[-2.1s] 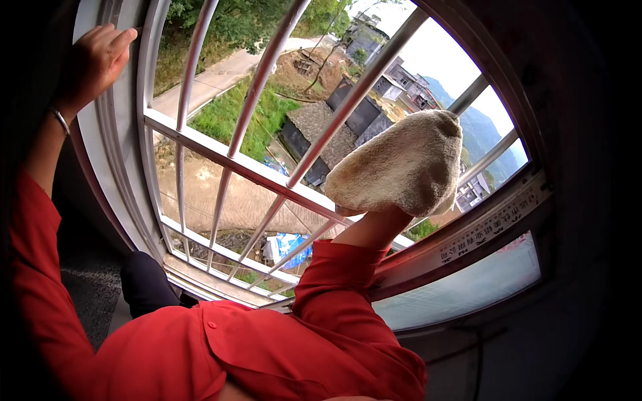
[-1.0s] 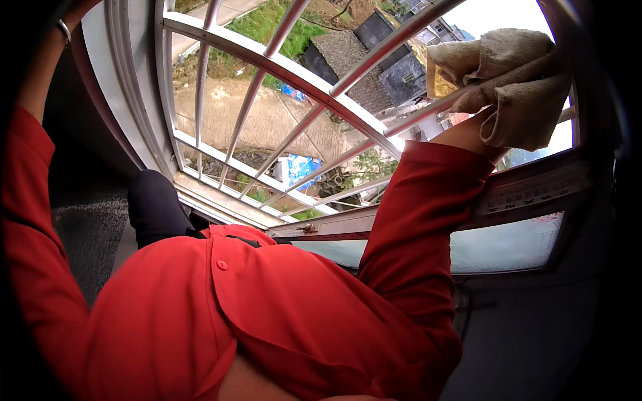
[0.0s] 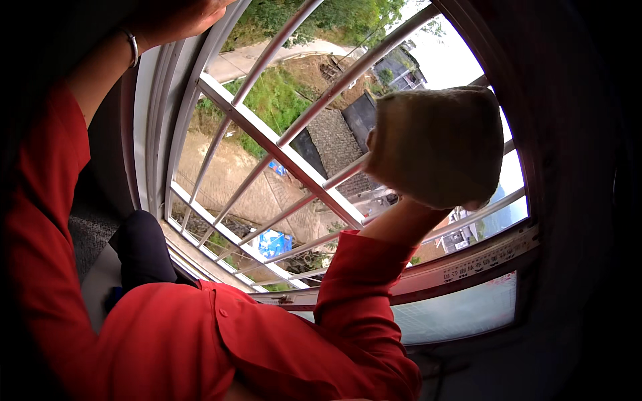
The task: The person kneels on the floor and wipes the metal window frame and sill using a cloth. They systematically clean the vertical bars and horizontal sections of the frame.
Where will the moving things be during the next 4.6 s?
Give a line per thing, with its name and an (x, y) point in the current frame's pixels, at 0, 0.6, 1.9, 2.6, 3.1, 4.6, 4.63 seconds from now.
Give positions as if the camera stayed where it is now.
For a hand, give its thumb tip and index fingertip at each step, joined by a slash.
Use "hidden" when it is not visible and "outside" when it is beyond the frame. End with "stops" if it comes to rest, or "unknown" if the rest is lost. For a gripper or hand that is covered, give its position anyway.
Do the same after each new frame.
beige cleaning cloth: (438, 146) (334, 184) (423, 138) (335, 233) (411, 67) (293, 189) (307, 201)
left hand: (220, 6)/(215, 2) outside (218, 3)/outside outside (228, 4)/outside (217, 1)/outside (218, 2)/outside
right hand: (452, 145)/(472, 138) (361, 158)/(379, 146) (439, 109)/(457, 98) (341, 214)/(344, 197) (441, 41)/(460, 35) (280, 166)/(294, 145) (283, 176)/(297, 155)

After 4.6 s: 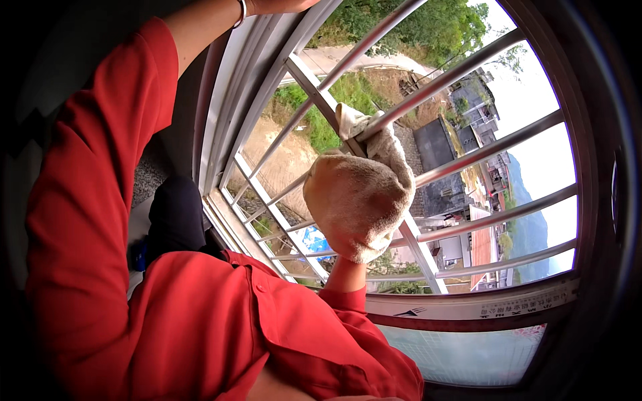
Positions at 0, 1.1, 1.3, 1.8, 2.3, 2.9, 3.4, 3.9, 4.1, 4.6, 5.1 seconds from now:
beige cleaning cloth: (361, 194) (354, 149) (350, 179) (312, 213) (427, 9) (412, 10) (318, 101) (357, 103) (409, 32) (346, 62) (423, 5)
left hand: outside outside outside outside outside (315, 1)/outside outside outside outside outside outside
right hand: (343, 165)/(360, 148) (361, 112)/(386, 87) (336, 155)/(358, 128) (319, 193)/(339, 169) outside outside (312, 91)/(330, 76) (368, 69)/(398, 55) (383, 9)/outside (339, 38)/(360, 17) outside

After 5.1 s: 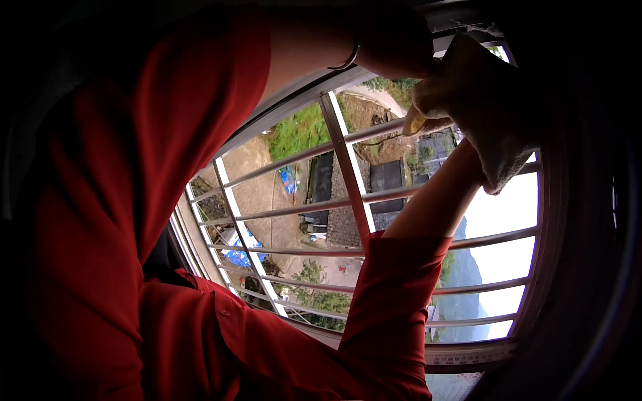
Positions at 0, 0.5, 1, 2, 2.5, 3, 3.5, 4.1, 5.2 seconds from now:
beige cleaning cloth: (481, 108) (376, 164) (362, 134) (462, 75) (364, 169) (352, 133) (408, 109) (315, 135) (366, 179)
left hand: (410, 59)/(403, 57) (398, 54)/(392, 49) (387, 52)/(383, 41) (414, 56)/(420, 40) (414, 51)/(430, 54) (415, 48)/(430, 52) (409, 54)/(425, 57) (413, 47)/(429, 53) (427, 44)/(436, 48)
right hand: (465, 89)/(491, 87) (404, 133)/(431, 121) (359, 136)/(374, 119) (483, 38)/(487, 19) (391, 137)/(395, 118) (389, 126)/(381, 111) (469, 111)/(477, 98) (335, 91)/(356, 77) (374, 189)/(373, 182)

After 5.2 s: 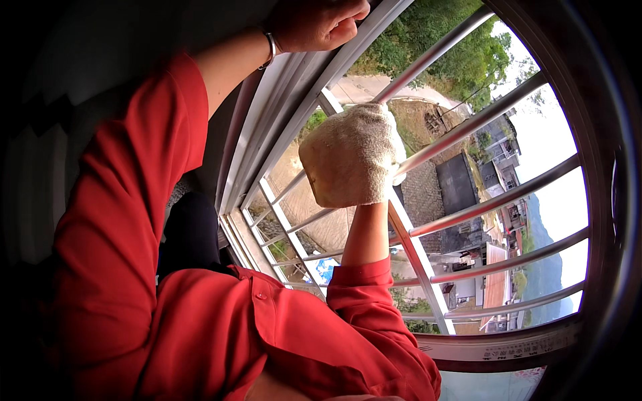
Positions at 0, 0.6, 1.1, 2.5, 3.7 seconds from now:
beige cleaning cloth: (353, 154) (436, 56) (354, 142) (384, 205) (414, 239)
left hand: (349, 15)/(353, 14) (333, 23)/(339, 23) (339, 16)/(349, 15) (341, 11)/(349, 8) (334, 11)/(342, 11)
right hand: (364, 161)/(363, 156) (426, 38)/(438, 27) (345, 131)/(353, 116) (391, 182)/(392, 182) (440, 195)/(446, 191)

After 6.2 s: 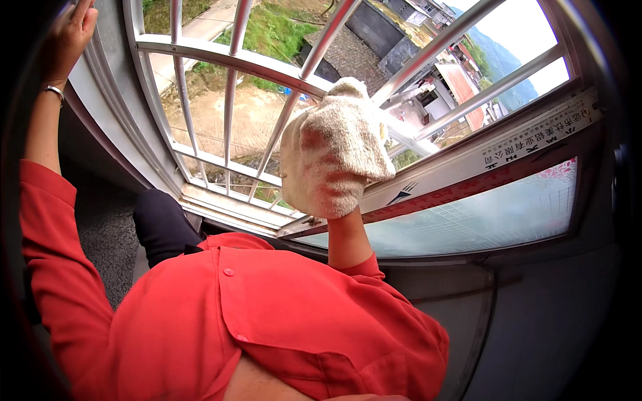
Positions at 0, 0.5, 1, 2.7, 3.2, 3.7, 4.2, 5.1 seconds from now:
beige cleaning cloth: (335, 152) (329, 118) (256, 155) (285, 161) (205, 144) (268, 75) (271, 60) (203, 55)
right hand: (308, 132)/(322, 108) (317, 112)/(321, 96) (267, 152)/(256, 131) (279, 134)/(261, 121) (256, 166)/(250, 149) (266, 200)/(260, 197) (271, 204)/(266, 201) (285, 214)/(281, 212)

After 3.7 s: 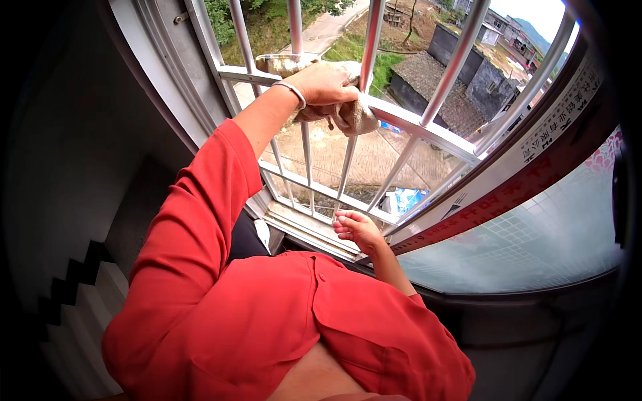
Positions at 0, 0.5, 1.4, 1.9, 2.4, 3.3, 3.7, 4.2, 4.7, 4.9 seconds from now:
beige cleaning cloth: (336, 98) (335, 85) (278, 82) (328, 131) (233, 82) (253, 89) (312, 102) (288, 96) (336, 111) (347, 117)
left hand: (352, 94)/(340, 83) (353, 106)/(351, 78) (288, 78)/(266, 70) (339, 142)/(331, 126) (234, 76)/(222, 78) (264, 83)/(255, 76) (342, 128)/(339, 109) (308, 113)/(304, 102) (360, 134)/(360, 120) (377, 140)/(377, 133)
right hand: (340, 216)/(336, 214) (343, 220)/(340, 218) (357, 233)/(354, 231) (349, 221)/(348, 219) (353, 226)/(351, 222) (348, 233)/(346, 230) (348, 237)/(346, 233) (349, 242)/(350, 237) (360, 252)/(360, 246) (363, 251)/(363, 245)

